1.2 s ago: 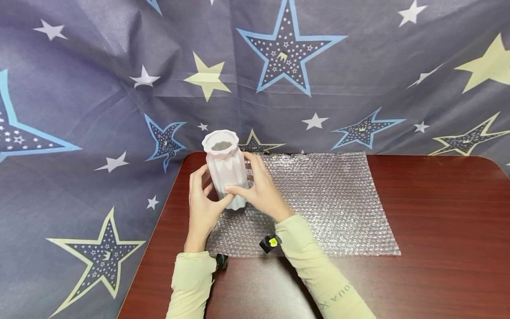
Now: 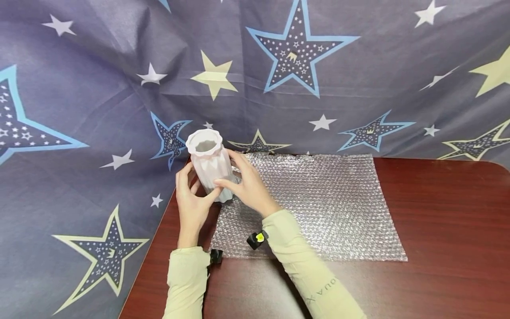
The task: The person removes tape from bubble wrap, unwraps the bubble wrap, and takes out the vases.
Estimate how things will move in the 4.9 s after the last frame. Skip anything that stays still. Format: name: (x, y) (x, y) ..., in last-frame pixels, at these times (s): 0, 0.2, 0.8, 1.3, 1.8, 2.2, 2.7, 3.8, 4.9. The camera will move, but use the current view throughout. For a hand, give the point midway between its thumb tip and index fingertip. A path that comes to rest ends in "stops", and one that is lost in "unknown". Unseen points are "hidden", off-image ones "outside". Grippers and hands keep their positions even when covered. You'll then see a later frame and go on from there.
white and pink ribbed vase: (212, 167) (209, 167) (203, 165) (199, 166) (199, 168) (198, 170) (196, 172) stops
left hand: (203, 172) (201, 171) (195, 171) (191, 170) (190, 172) (189, 174) (186, 176) (184, 175) (188, 172)
right hand: (213, 164) (211, 164) (206, 163) (201, 163) (201, 165) (201, 166) (199, 170) (200, 167) (211, 169)

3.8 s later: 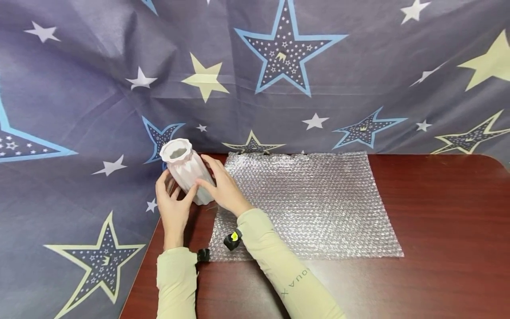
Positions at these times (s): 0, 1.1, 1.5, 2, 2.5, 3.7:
left hand: (178, 176) (181, 172) (197, 174) (214, 175) (225, 177) (243, 182)
right hand: (193, 167) (205, 169) (216, 171) (226, 173) (235, 177) (256, 182)

